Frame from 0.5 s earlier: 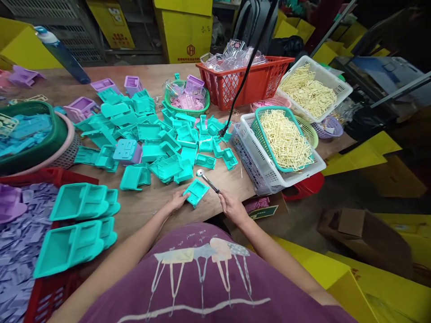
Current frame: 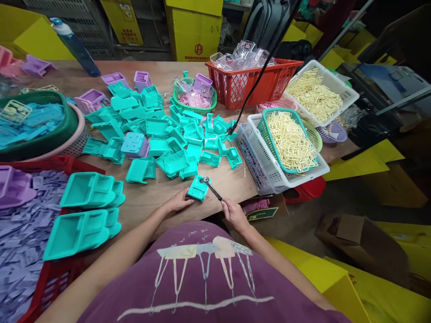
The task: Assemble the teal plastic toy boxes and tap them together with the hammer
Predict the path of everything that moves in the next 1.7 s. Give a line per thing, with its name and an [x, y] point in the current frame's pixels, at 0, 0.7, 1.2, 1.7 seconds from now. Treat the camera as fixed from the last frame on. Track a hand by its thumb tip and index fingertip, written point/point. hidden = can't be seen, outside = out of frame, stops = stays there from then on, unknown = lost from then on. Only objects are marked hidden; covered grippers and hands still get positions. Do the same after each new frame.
small hammer with black grip: [215, 193] [218, 208] [222, 202] [237, 192]
teal plastic toy box: [198, 188] [207, 185] [205, 186] hidden
left hand: [198, 199]/[198, 193] [206, 197]/[202, 201] [208, 198]/[200, 202] unknown
right hand: [222, 204]/[217, 201] [223, 218]/[219, 213] [229, 209]/[225, 209] [236, 193]/[231, 195]

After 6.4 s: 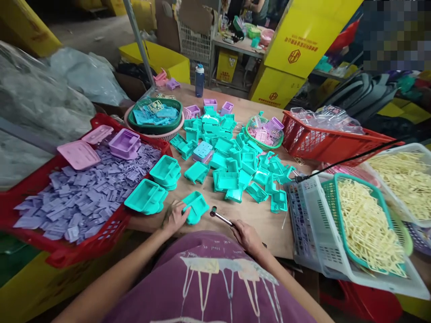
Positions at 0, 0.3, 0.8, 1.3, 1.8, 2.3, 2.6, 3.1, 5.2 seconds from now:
small hammer with black grip: [232, 225] [228, 220] [221, 215] stops
teal plastic toy box: [195, 207] [184, 204] [187, 202] [178, 143] [188, 147] [187, 155] [182, 158] [174, 159] [178, 157]
left hand: [190, 207]/[186, 214] [181, 214]/[180, 217] [186, 206]/[186, 211] [177, 140]/[176, 144] [188, 150]/[184, 150] [188, 154]/[183, 155] [174, 168]/[172, 153] [165, 156]/[168, 146] [157, 215]/[147, 215]
right hand: [232, 227]/[227, 223] [226, 220]/[222, 218] [183, 157]/[183, 159] [177, 150]/[178, 146] [197, 150]/[197, 151] [190, 157]/[191, 146] [190, 154]/[186, 152] [178, 152]/[174, 150] [176, 166]/[178, 164]

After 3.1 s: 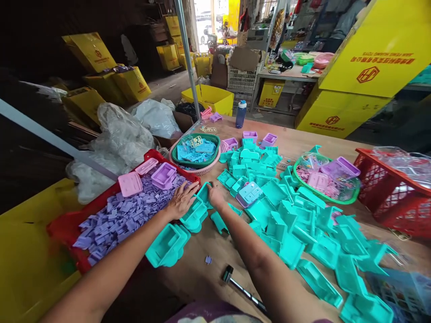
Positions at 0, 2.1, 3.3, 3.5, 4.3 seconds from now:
teal toy box half: hidden hidden [254, 249] [253, 247] [233, 247]
left hand: [195, 198]/[201, 187] [174, 269]/[166, 262] [236, 189]/[232, 185] [235, 189]/[232, 186] [222, 234]/[222, 236]
right hand: [210, 190]/[207, 186] [205, 208]/[207, 205] [253, 233]/[254, 235] [253, 232]/[254, 235] [233, 252]/[237, 240]

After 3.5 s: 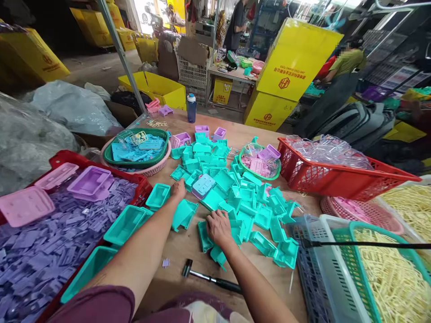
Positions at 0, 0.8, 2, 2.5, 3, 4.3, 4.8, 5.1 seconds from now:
teal plastic toy box: [158, 196] [158, 196] [154, 201] [152, 205] [143, 216] stops
teal toy box half: [208, 235] [184, 242] [153, 305] [154, 305] [151, 282] [164, 252] [165, 261] [166, 265]
teal toy box half: hidden hidden hidden hidden hidden [214, 236] [218, 250] [215, 251]
left hand: [189, 184]/[186, 182] [170, 233]/[173, 235] [130, 302]/[164, 280] [133, 301]/[166, 276] [130, 279]/[148, 256] [142, 256]/[165, 215] [167, 285]/[156, 218] [178, 307]/[167, 222]
right hand: [207, 221]/[208, 224] [183, 247]/[188, 234] [160, 209]/[162, 208] [158, 211]/[161, 210] [179, 231]/[170, 212] [205, 283]/[204, 214] [205, 310]/[203, 230] [202, 314]/[205, 225]

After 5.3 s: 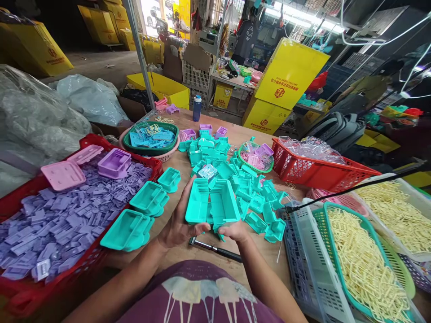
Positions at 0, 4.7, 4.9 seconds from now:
teal toy box half: [198, 202] hidden [212, 208]
teal toy box half: [224, 204] [224, 220] [229, 212]
right hand: [216, 232]/[219, 188] [220, 234]/[230, 195] [225, 230]/[234, 192]

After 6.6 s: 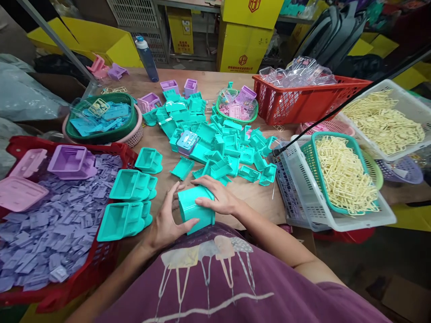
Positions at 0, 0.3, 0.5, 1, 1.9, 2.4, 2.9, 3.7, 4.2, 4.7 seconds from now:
small hammer with black grip: [233, 207] [233, 207] [233, 207] [233, 207] [233, 207] [233, 207] [233, 207] [188, 187] [188, 199] [162, 199]
teal toy box half: [192, 212] [189, 207] [186, 205] [188, 196] [197, 201] [202, 185] [184, 196] [177, 189] [177, 190] [180, 189]
teal toy box half: [204, 207] [200, 197] [192, 216] [191, 209] [201, 206] [205, 195] [189, 203] [181, 195] stops
left hand: [198, 215]/[186, 186] [190, 193]/[192, 186] [182, 180]/[198, 186] [195, 208]/[187, 185] [198, 209]/[195, 197] [209, 214]/[179, 171] [175, 187]/[179, 192] [179, 201]/[176, 199] [178, 201]/[179, 202] [177, 203]/[180, 202]
right hand: [192, 204]/[189, 183] [203, 218]/[189, 173] [197, 237]/[186, 182] [186, 198]/[188, 179] [181, 210]/[188, 196] [227, 173]/[206, 167] [205, 198]/[204, 185] [208, 189]/[207, 190] [209, 198]/[209, 200] [190, 195]/[193, 196]

